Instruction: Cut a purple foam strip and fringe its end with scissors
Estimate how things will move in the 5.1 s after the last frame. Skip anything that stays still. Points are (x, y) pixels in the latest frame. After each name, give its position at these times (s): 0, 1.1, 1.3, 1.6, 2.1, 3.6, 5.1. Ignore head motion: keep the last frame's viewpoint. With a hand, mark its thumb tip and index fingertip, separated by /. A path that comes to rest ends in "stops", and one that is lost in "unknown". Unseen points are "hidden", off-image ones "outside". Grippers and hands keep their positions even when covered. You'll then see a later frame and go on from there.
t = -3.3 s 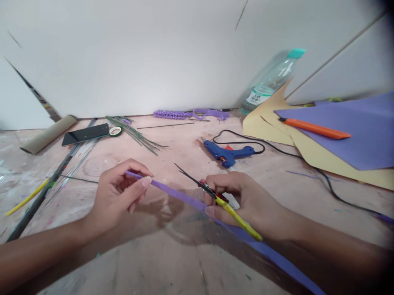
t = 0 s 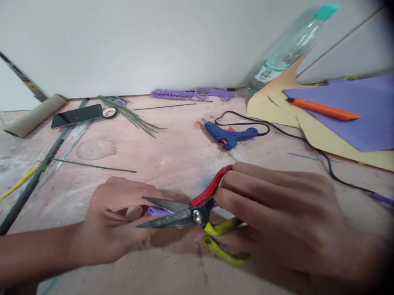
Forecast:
purple foam strip: (159, 211) (182, 163) (174, 169) (117, 182) (96, 181) (98, 206) (90, 207)
scissors with red and yellow handles: (198, 216) (215, 156) (213, 162) (185, 161) (217, 159) (194, 196) (192, 203)
left hand: (186, 226)/(182, 233) (123, 127)/(119, 133) (134, 140)/(144, 150) (169, 184)/(168, 193) (141, 160)/(166, 186) (162, 196)/(170, 197) (160, 202)/(173, 203)
right hand: (213, 208)/(222, 210) (202, 171)/(215, 171) (199, 176)/(212, 175) (168, 191)/(186, 177) (196, 179)/(208, 179) (207, 195)/(216, 192) (209, 199)/(221, 202)

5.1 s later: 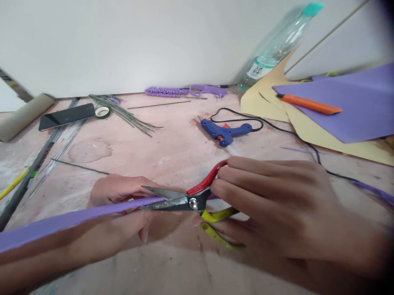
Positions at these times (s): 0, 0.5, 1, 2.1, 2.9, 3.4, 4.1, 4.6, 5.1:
purple foam strip: (86, 215) (81, 216) (80, 212) (78, 216) (75, 211) (102, 183) (94, 217) (86, 221) (87, 220)
scissors with red and yellow handles: (193, 203) (195, 210) (194, 214) (192, 218) (189, 212) (214, 159) (216, 183) (226, 179) (220, 193)
left hand: (160, 203)/(174, 204) (171, 211)/(173, 232) (175, 221)/(167, 228) (180, 225)/(173, 241) (183, 220)/(190, 231) (161, 184)/(164, 194) (168, 217)/(188, 209) (152, 201)/(191, 241) (175, 213)/(190, 213)
right hand: (211, 198)/(222, 200) (215, 202)/(222, 204) (213, 203)/(223, 207) (217, 199)/(223, 209) (210, 197)/(216, 206) (200, 173)/(239, 181) (200, 218)/(218, 222) (207, 204)/(230, 221) (199, 212)/(225, 222)

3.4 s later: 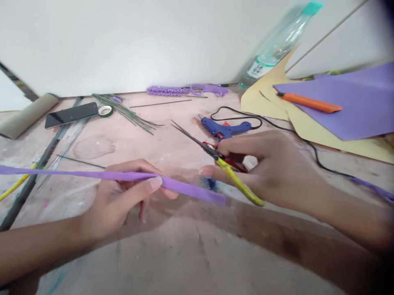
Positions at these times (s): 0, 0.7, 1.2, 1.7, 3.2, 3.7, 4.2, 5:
purple foam strip: (108, 175) (102, 205) (95, 207) (95, 208) (96, 227) (93, 226) (90, 225) (87, 226)
scissors with red and yellow handles: (214, 154) (215, 176) (224, 172) (219, 185) (200, 206) (201, 208) stops
left hand: (163, 177)/(166, 187) (170, 206)/(189, 200) (155, 191)/(191, 228) (176, 203)/(190, 204) (169, 203)/(170, 209) unknown
right hand: (200, 167)/(237, 175) (199, 207)/(216, 211) (206, 195)/(227, 210) (199, 202)/(223, 211) (211, 204)/(228, 196) (212, 202)/(233, 200) (213, 201)/(237, 206) (213, 206)/(228, 203)

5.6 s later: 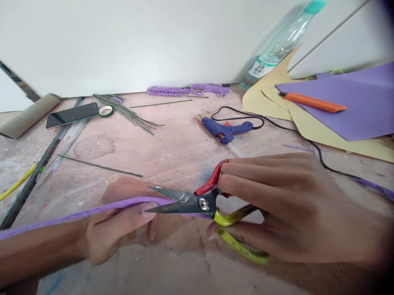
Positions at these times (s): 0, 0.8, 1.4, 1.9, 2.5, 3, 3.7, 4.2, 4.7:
purple foam strip: (83, 215) (87, 241) (91, 250) (90, 255) (89, 256) (87, 267) (100, 199) (121, 192) (121, 198)
scissors with red and yellow handles: (203, 204) (200, 216) (200, 218) (199, 219) (198, 222) (198, 227) (218, 155) (209, 159) (218, 159)
left hand: (161, 209)/(177, 227) (171, 228)/(177, 252) (176, 222)/(183, 249) (185, 225)/(177, 249) (172, 231)/(191, 258) (178, 243)/(196, 266) (161, 184)/(180, 204) (174, 200)/(191, 217) (164, 191)/(188, 214)
right hand: (216, 200)/(231, 204) (213, 212)/(225, 216) (214, 213)/(234, 217) (211, 213)/(228, 216) (212, 217)/(231, 222) (210, 217)/(233, 226) (209, 180)/(222, 185) (203, 202)/(206, 188) (205, 195)/(207, 192)

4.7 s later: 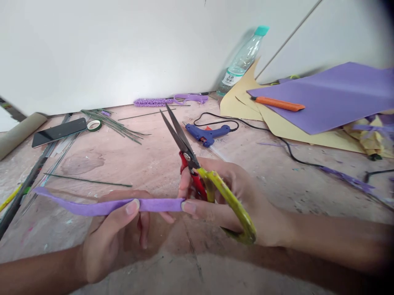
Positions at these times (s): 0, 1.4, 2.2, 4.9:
purple foam strip: (105, 209) (68, 229) (72, 243) (76, 248)
scissors with red and yellow handles: (192, 162) (181, 202) (181, 205) (187, 213)
left hand: (145, 197)/(171, 217) (147, 200)/(159, 218) (141, 202)/(143, 227) (155, 210)/(155, 236)
right hand: (184, 197)/(185, 194) (198, 211)/(206, 206) (193, 207)/(208, 204) (197, 220)/(212, 215)

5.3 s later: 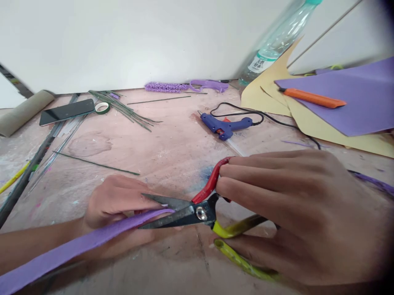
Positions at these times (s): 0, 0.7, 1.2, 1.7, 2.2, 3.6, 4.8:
purple foam strip: (83, 243) (79, 235) (76, 229) (80, 234) (113, 194) (84, 254) hidden
scissors with red and yellow handles: (201, 214) (211, 186) (219, 166) (207, 173) (223, 140) (204, 209) (180, 91)
left hand: (175, 227)/(162, 230) (185, 224)/(179, 229) (168, 207)/(190, 206) (186, 216)/(186, 263) (152, 189)/(178, 214) (167, 207)/(155, 233) unknown

